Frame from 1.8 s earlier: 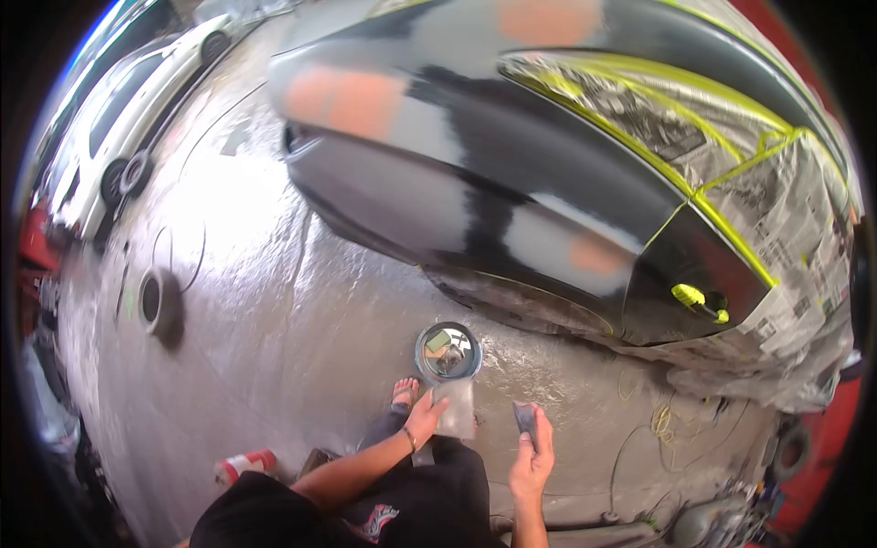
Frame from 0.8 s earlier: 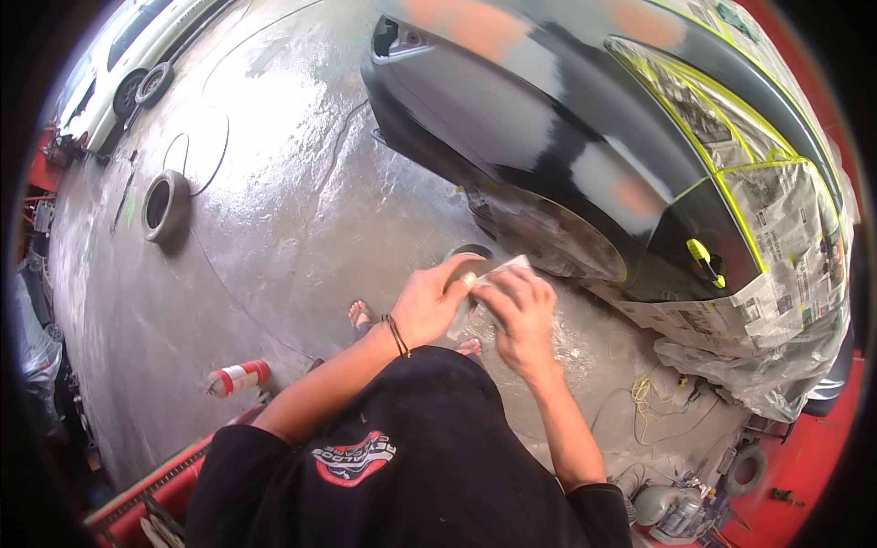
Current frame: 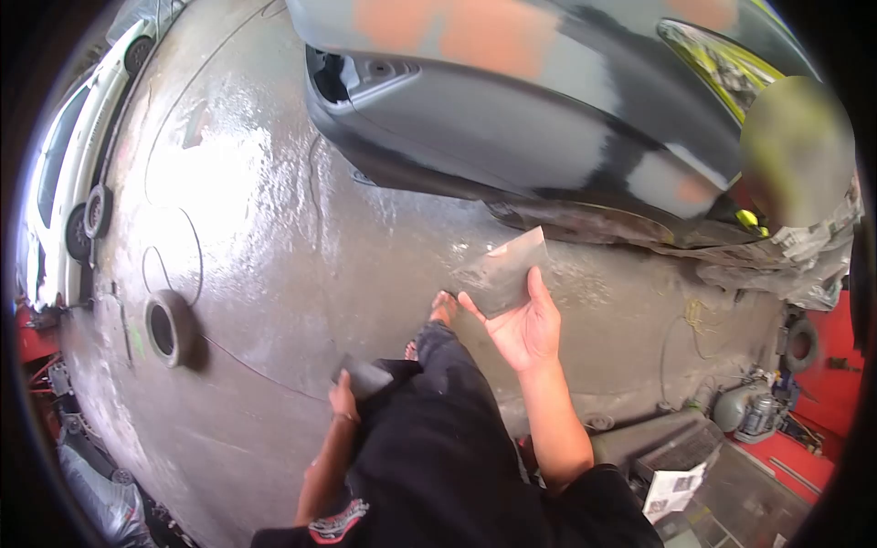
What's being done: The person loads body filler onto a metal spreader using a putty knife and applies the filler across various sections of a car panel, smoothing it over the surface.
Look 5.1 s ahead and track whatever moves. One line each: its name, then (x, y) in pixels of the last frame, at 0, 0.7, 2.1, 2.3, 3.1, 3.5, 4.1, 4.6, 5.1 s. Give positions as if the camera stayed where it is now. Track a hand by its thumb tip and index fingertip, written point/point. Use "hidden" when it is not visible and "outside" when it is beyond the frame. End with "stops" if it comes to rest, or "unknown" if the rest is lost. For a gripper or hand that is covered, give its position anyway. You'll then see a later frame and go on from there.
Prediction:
large square metal spreader: (364, 375) (446, 243) (437, 239) (430, 230) (422, 237) (420, 240) (434, 242) stops
small flat putty knife blade: (503, 271) (439, 270) (450, 283) (443, 279) (461, 260) (435, 257) (463, 144) (469, 132) (458, 158)
left hand: (342, 370)/(348, 376) (436, 239)/(448, 244) (429, 227)/(440, 225) (420, 222)/(429, 218) (416, 229)/(423, 224) (416, 240)/(424, 232) (431, 243)/(435, 237) stops
right hand: (538, 270)/(504, 250) (435, 283)/(420, 275) (459, 281)/(456, 273) (453, 276)/(446, 269) (467, 260)/(464, 255) (436, 272)/(424, 255) (468, 158)/(462, 138) (474, 146)/(470, 127) (467, 171)/(454, 154)

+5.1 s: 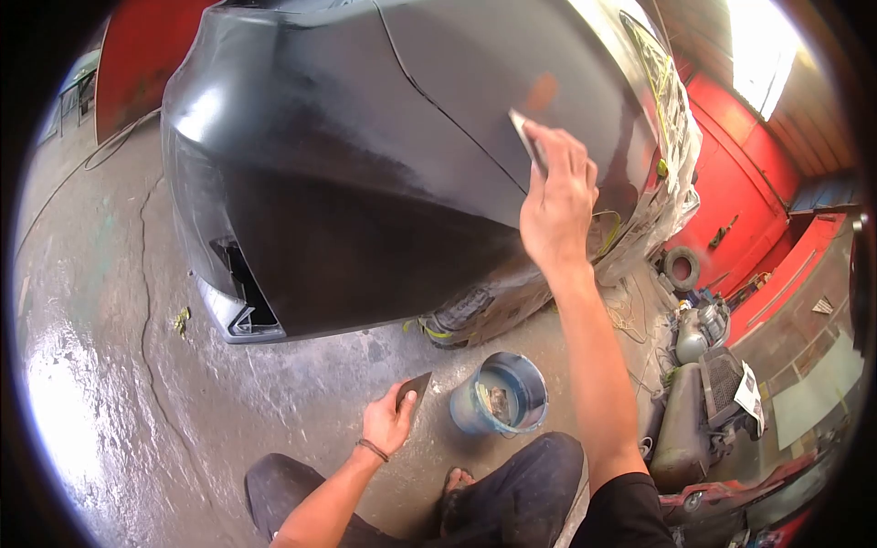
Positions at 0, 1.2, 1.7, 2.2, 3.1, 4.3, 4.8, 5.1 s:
small flat putty knife blade: (528, 141) (550, 78) (542, 75) (566, 74) (569, 123) (559, 88) (500, 151) (555, 122)
right hand: (539, 164)/(531, 129) (567, 99)/(556, 67) (551, 96)/(544, 64) (571, 89)/(559, 56) (564, 137)/(559, 99) (560, 113)/(552, 71) (503, 185)/(498, 135) (563, 153)/(557, 113)

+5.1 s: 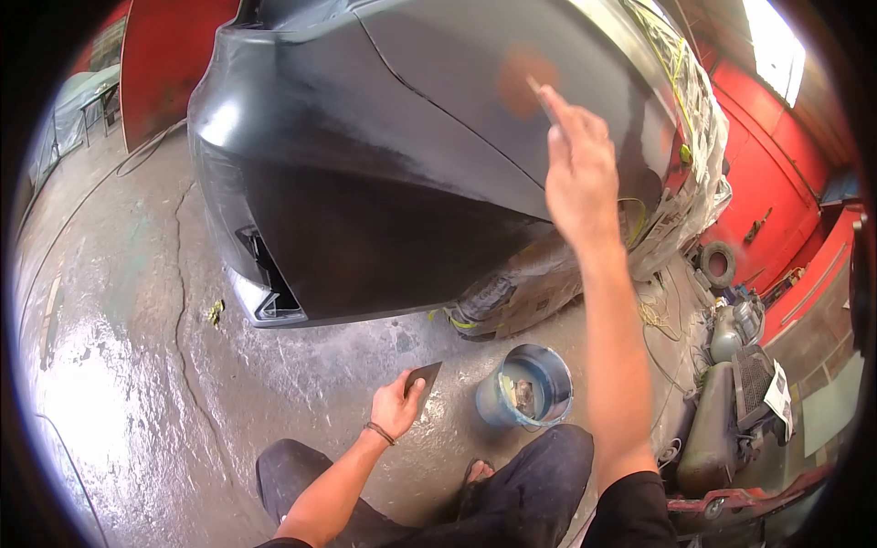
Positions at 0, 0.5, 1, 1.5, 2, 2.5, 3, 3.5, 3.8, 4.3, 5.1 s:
large square metal spreader: (423, 382) (422, 381) (423, 379) (424, 382) (417, 384) (424, 379) (432, 380) (492, 384) (599, 307) hidden hidden
small flat putty knife blade: (544, 103) (505, 105) (574, 126) (496, 93) (589, 158) (462, 118) (548, 237) (527, 404) (676, 340) hidden hidden
left hand: (422, 381)/(415, 372) (421, 379)/(413, 371) (421, 375)/(413, 370) (422, 377)/(417, 370) (415, 379)/(412, 372) (423, 375)/(420, 367) (416, 362)/(424, 359) (483, 388)/(491, 389) (600, 297)/(580, 297) unknown
right hand: (555, 133)/(544, 93) (520, 134)/(507, 94) (578, 148)/(577, 116) (479, 119)/(512, 102) (591, 153)/(584, 146) (471, 153)/(476, 117) (548, 257)/(552, 217) (534, 454)/(513, 434) (686, 397)/(694, 371) unknown

